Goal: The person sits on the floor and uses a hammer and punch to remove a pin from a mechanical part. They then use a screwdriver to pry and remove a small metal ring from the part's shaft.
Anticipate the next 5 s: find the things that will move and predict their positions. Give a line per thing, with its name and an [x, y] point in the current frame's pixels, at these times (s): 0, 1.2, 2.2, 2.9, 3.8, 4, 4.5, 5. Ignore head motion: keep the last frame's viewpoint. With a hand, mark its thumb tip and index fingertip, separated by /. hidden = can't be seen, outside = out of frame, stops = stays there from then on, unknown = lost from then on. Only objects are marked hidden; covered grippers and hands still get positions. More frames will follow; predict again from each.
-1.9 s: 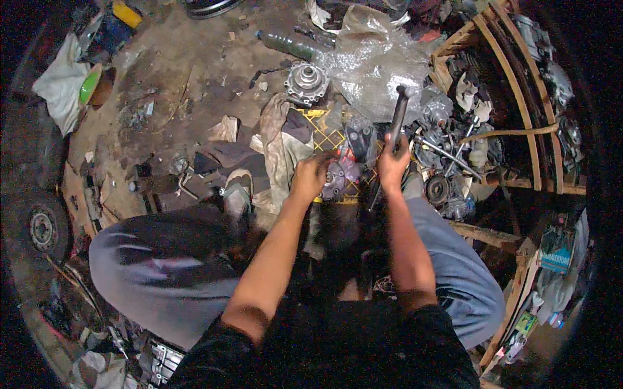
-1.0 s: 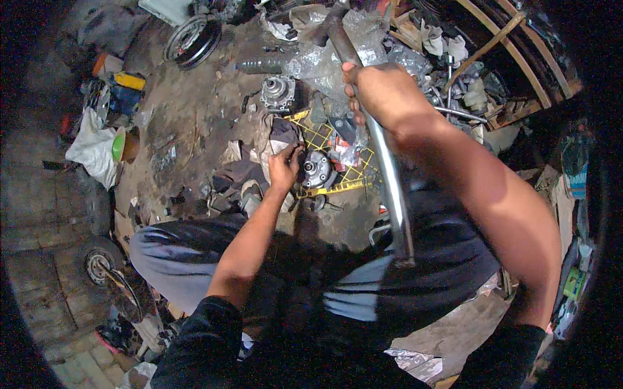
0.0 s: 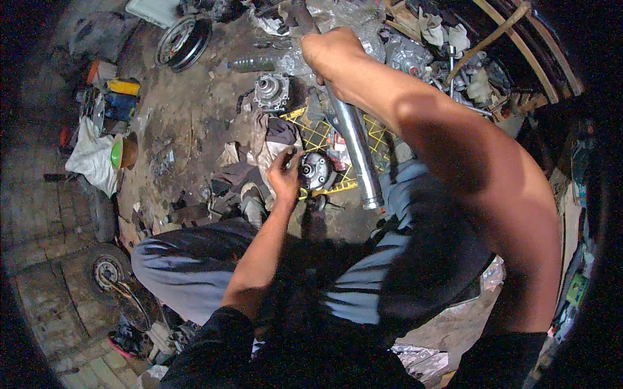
hammer with long steel tube handle: [340, 99] [348, 97] [351, 94] [363, 87] [449, 51] [453, 65] [439, 58] [433, 56]
left hand: [295, 153]/[290, 145] [293, 157]/[290, 153] [295, 153]/[292, 150] [283, 156]/[277, 157] [286, 154]/[287, 152] [286, 152]/[287, 150] [284, 154]/[285, 152] [281, 156]/[282, 156]
right hand: [309, 45]/[311, 57] [310, 38]/[318, 55] [317, 40]/[320, 51] [328, 31]/[332, 44] [402, 32]/[417, 27] [411, 62]/[416, 50] [394, 55]/[397, 41] [387, 56]/[393, 43]

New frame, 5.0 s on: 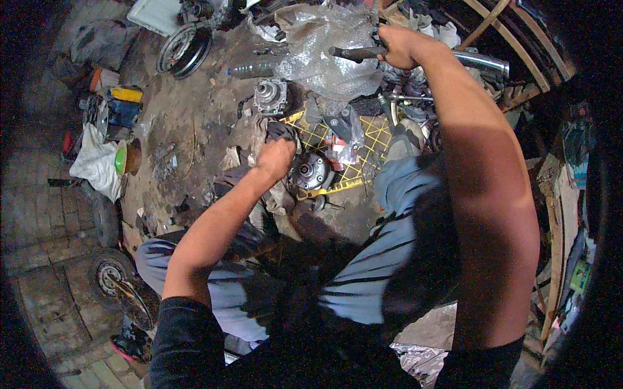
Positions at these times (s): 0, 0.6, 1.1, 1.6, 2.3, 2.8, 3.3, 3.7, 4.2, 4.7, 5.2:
hammer with long steel tube handle: [426, 54] [429, 55] [427, 56] [427, 57] [419, 54] [421, 54] [421, 55] [408, 54] [358, 177] [342, 191] [328, 192]
small thin metal punch: hidden hidden [297, 156] [294, 154] [295, 156] [293, 158] [292, 159] [302, 156] [311, 152] stops
left hand: [283, 156]/[284, 156] [284, 155]/[295, 141] [300, 151]/[294, 145] [297, 149]/[292, 146] [298, 152]/[294, 150] [297, 153]/[293, 153] [296, 155]/[291, 152] [304, 154]/[301, 150] [310, 152]/[307, 149] stops
right hand: [382, 56]/[387, 44] [384, 56]/[389, 44] [384, 56]/[388, 42] [387, 62]/[396, 48] [378, 61]/[387, 46] [379, 62]/[388, 46] [379, 63]/[388, 46] [370, 47]/[374, 33] [346, 165]/[353, 178] [333, 185]/[338, 180] [319, 188]/[324, 180]

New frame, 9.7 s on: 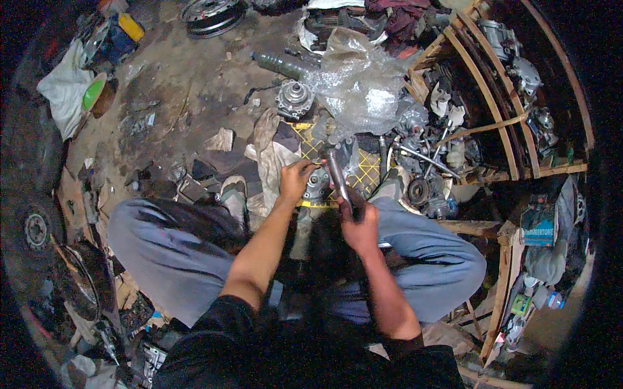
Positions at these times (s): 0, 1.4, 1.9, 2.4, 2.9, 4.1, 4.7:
hammer with long steel tube handle: [348, 206] [349, 222] [334, 214] stops
small thin metal punch: [317, 164] [285, 169] [289, 174] stops
left hand: [314, 166]/[311, 161] [304, 169]/[286, 173] [304, 172]/[286, 171] [302, 172]/[281, 168] [302, 172]/[281, 167] [298, 166]/[288, 172] [299, 168]/[289, 174]
right hand: [341, 202]/[342, 192] [358, 195]/[352, 196] [329, 204]/[341, 208] [317, 183]/[321, 174] [312, 187]/[319, 173] [307, 205]/[323, 171] [305, 205]/[326, 173]

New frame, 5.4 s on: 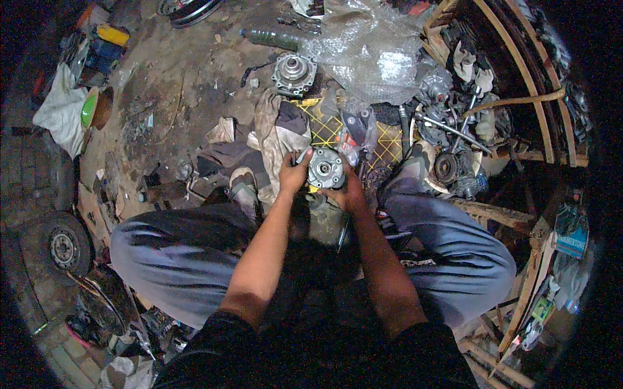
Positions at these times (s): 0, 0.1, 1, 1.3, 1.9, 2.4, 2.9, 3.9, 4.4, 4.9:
small thin metal punch: [301, 157] [301, 157] [299, 178] [306, 184] hidden hidden hidden hidden hidden hidden
left hand: [310, 151]/[301, 157] [309, 151]/[302, 158] [303, 180]/[304, 175] [306, 188]/[309, 184] [307, 199]/[315, 188] [318, 197]/[319, 187] [320, 185]/[308, 190] [318, 189]/[316, 186] stops

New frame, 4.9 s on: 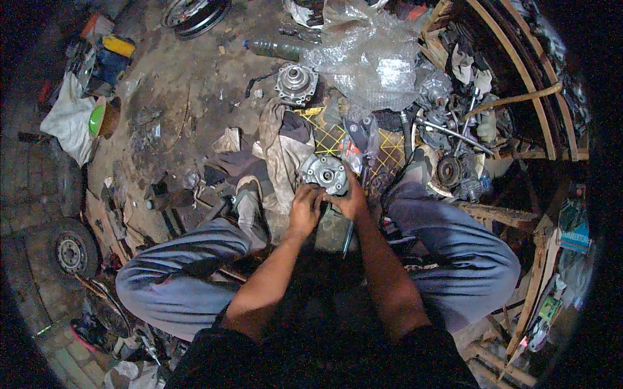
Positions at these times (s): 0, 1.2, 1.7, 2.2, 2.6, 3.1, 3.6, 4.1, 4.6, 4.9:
left hand: [323, 195]/[321, 192] [320, 196]/[319, 193] [322, 194]/[321, 193] [323, 195]/[317, 194] [325, 195]/[317, 193] [308, 183]/[304, 180] [317, 183]/[304, 171] [314, 182]/[306, 170] [316, 179]/[306, 171] [318, 178]/[310, 169]
right hand: [324, 197]/[344, 162] [324, 198]/[344, 162] [324, 200]/[350, 160] [362, 209]/[378, 197] [361, 209]/[373, 203] [381, 186]/[389, 187] [382, 152]/[381, 146] [367, 169]/[364, 163] [348, 192]/[351, 177] [343, 191]/[346, 170]

